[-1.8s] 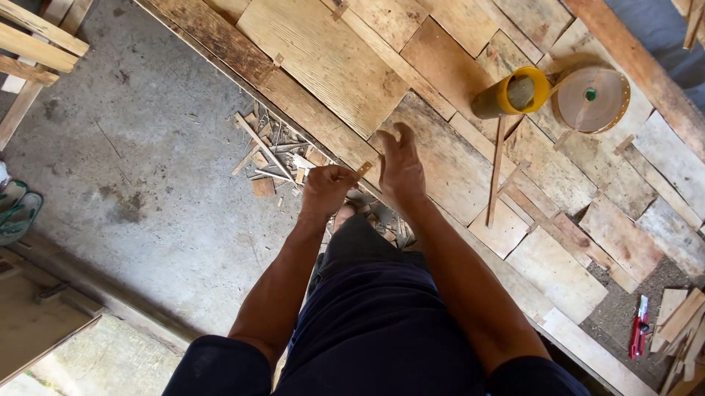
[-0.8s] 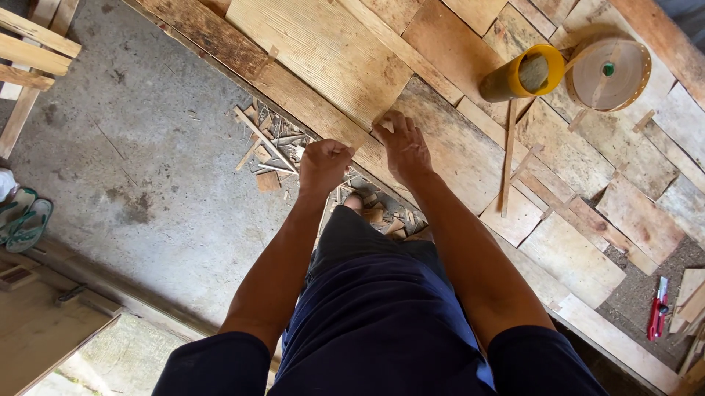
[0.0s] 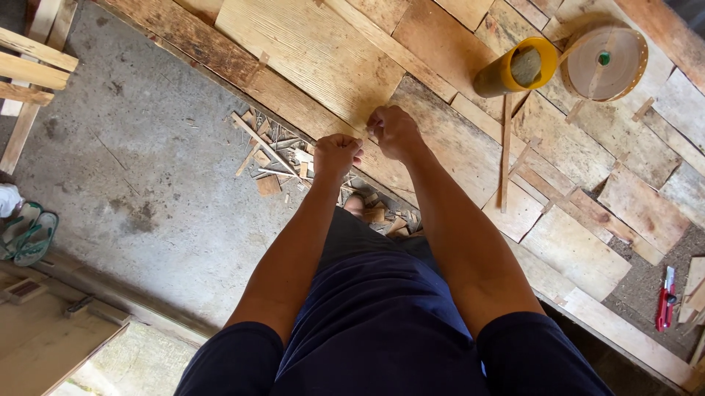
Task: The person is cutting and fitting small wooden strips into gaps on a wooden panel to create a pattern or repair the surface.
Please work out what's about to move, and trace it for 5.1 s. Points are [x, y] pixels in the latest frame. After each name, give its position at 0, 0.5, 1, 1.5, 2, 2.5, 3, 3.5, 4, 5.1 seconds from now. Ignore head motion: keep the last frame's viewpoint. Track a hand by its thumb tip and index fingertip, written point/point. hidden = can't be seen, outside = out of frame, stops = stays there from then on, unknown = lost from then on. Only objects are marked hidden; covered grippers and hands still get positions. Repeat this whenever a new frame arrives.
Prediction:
short strip of brown paper tape: [365, 140] [363, 135] [362, 134] [363, 134] [362, 132] [361, 134] [359, 138] [359, 139] [359, 138] [342, 158]
left hand: [361, 140]/[359, 145] [356, 138]/[357, 145] [361, 131]/[354, 151] [360, 130]/[350, 153] [361, 131]/[349, 152] [358, 134]/[344, 154] [365, 135]/[347, 159] [359, 139]/[346, 154] [356, 137]/[350, 148] [343, 128]/[345, 145]
right hand: [370, 129]/[372, 125] [365, 126]/[373, 124] [362, 126]/[373, 123] [368, 123]/[382, 116] [366, 121]/[381, 118] [364, 123]/[380, 120] [364, 126]/[383, 120] [364, 126]/[380, 119] [367, 139]/[383, 111] [361, 134]/[380, 113]

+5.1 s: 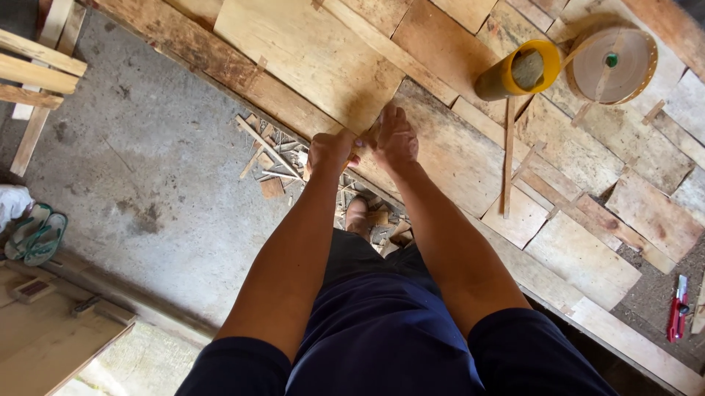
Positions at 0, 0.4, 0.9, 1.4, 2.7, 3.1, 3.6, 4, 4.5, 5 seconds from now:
red utility knife: [677, 309] [677, 309] [677, 309] [677, 309] outside [563, 229] [399, 162] [388, 159] [386, 158] [440, 182]
short strip of brown paper tape: [347, 162] [360, 140] hidden hidden hidden [322, 180] [331, 172] [331, 176] [330, 179] [338, 196]
left hand: [349, 131]/[351, 148] [359, 137]/[353, 155] [347, 140]/[336, 154] [349, 144]/[342, 148] [342, 138]/[340, 152] [340, 141]/[337, 146] [349, 141]/[348, 148] [348, 143]/[348, 146] [347, 144]/[346, 145] [335, 156]/[339, 158]
right hand: [367, 137]/[387, 115] [367, 134]/[383, 115] [391, 145]/[397, 128] [631, 293]/[654, 291] [676, 313]/[678, 312] [544, 239]/[556, 228] [417, 177]/[422, 167] [406, 168]/[409, 158] [405, 163]/[405, 156] [449, 195]/[454, 182]

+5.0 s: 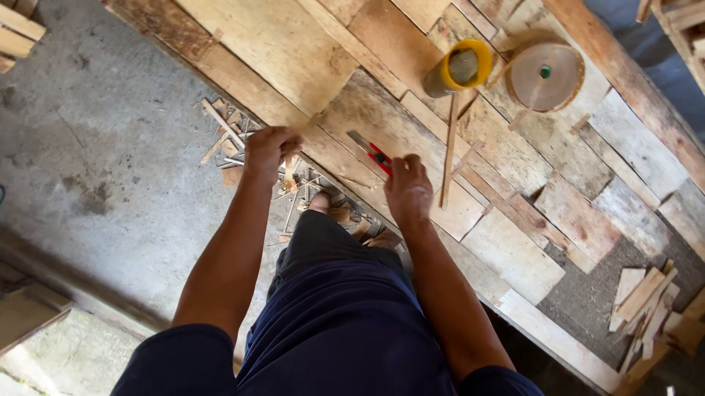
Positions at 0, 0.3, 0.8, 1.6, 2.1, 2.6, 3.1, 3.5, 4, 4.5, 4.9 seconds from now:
red utility knife: [373, 153] [494, 220] [560, 293] [585, 304] [571, 305] stops
short strip of brown paper tape: [290, 172] [315, 190] [383, 212] [465, 243] [551, 294] [560, 294] [538, 281] [563, 283] [554, 272] [527, 250] [516, 247]
left hand: [289, 132]/[293, 136] [320, 156]/[319, 161] [402, 184]/[402, 184] [473, 234]/[473, 233] [546, 297]/[540, 295] [561, 299]/[557, 295] [547, 265]/[544, 268] [551, 249]/[546, 237] [543, 271]/[538, 269] [526, 252]/[520, 252] [515, 250]/[508, 251]
right hand: [391, 176]/[395, 164] [491, 245]/[499, 240] [558, 318]/[572, 317] [589, 317]/[602, 331] [560, 297]/[552, 284] [562, 296]/[560, 293] [559, 288]/[567, 286] [567, 294]/[574, 293] [575, 276]/[578, 274] [559, 243]/[563, 234] [559, 225]/[558, 223]

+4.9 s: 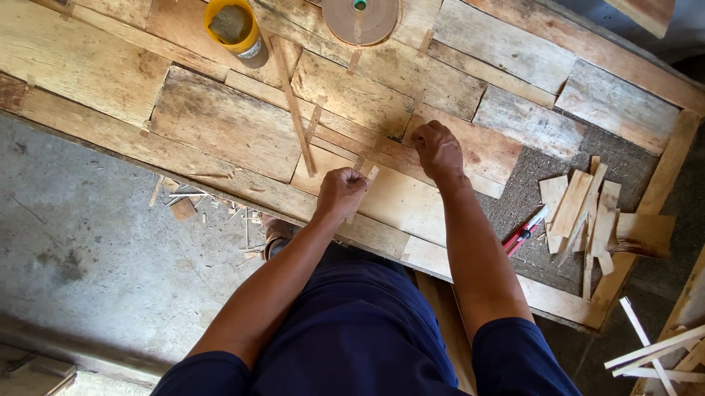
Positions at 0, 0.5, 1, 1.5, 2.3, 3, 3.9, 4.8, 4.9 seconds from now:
short strip of brown paper tape: [370, 177] [382, 170] hidden hidden hidden [417, 164] hidden [402, 140] [403, 140]
left hand: [367, 180]/[365, 184] [377, 175]/[376, 178] [417, 182]/[414, 184] [404, 172]/[400, 172] [401, 174]/[397, 172] [405, 165]/[403, 164] [398, 175]/[398, 167] [400, 148]/[400, 155] [400, 147]/[400, 153]
right hand: [418, 140]/[415, 138] [415, 143]/[418, 135] [477, 156]/[489, 144] [423, 150]/[427, 124] [424, 153]/[427, 125] [422, 152]/[426, 128] [420, 139]/[429, 122] [407, 138]/[407, 136] [407, 139]/[408, 136]

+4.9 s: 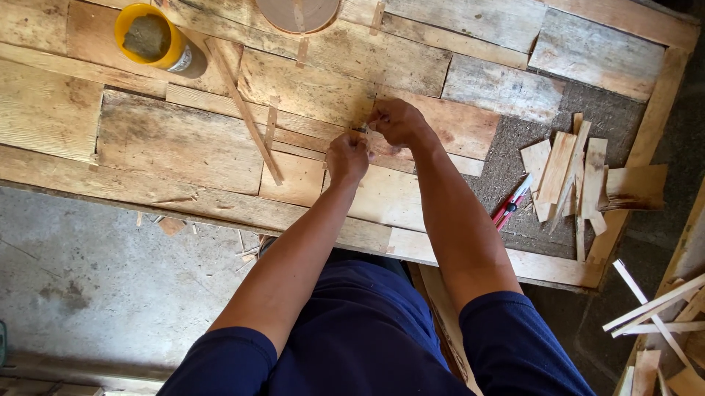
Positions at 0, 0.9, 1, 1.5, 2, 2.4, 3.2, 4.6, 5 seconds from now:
left hand: [365, 139]/[365, 144] [368, 129]/[365, 145] [361, 133]/[362, 145] [361, 132]/[356, 141] [363, 136]/[361, 141] [363, 137]/[358, 142] [361, 137]/[355, 140] [362, 137]/[351, 128] [360, 137]/[351, 128]
right hand: [372, 128]/[373, 124] [369, 125]/[374, 120] [368, 125]/[376, 120] [371, 124]/[377, 119] [375, 119]/[390, 105] [369, 121]/[393, 108] [367, 119]/[392, 104] [369, 128]/[386, 99] [382, 133]/[385, 106]

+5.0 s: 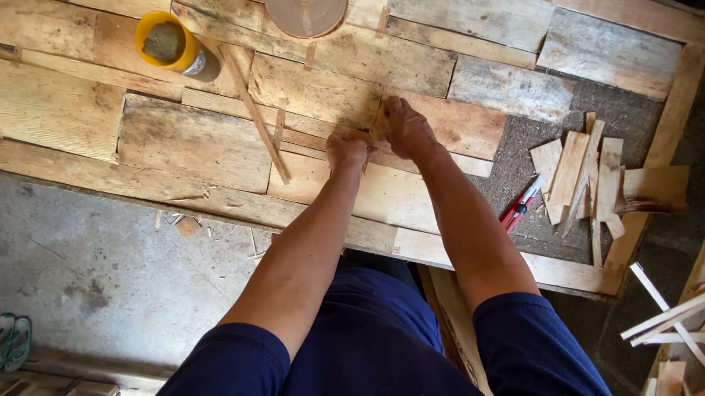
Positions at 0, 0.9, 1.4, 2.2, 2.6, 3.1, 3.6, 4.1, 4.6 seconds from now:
red utility knife: [521, 205] [522, 206] [517, 206] [400, 155] [392, 152] [394, 153] [392, 155] [392, 160] [517, 207]
short strip of brown paper tape: hidden [367, 154] [365, 157] [367, 144] [367, 144] [367, 145] [366, 146] [369, 146] [321, 170]
left hand: [366, 143]/[357, 134] [367, 143]/[359, 140] [365, 142]/[357, 140] [364, 140]/[355, 138] [363, 140]/[357, 139] [364, 139]/[363, 138] [364, 138]/[364, 139] [366, 137]/[364, 137] [311, 147]/[309, 154]
right hand: [387, 139]/[389, 112] [501, 203]/[537, 212] [505, 216]/[529, 222] [407, 164]/[415, 153] [402, 165]/[407, 144] [400, 167]/[407, 146] [401, 170]/[407, 150] [401, 175]/[407, 156] [512, 215]/[529, 216]

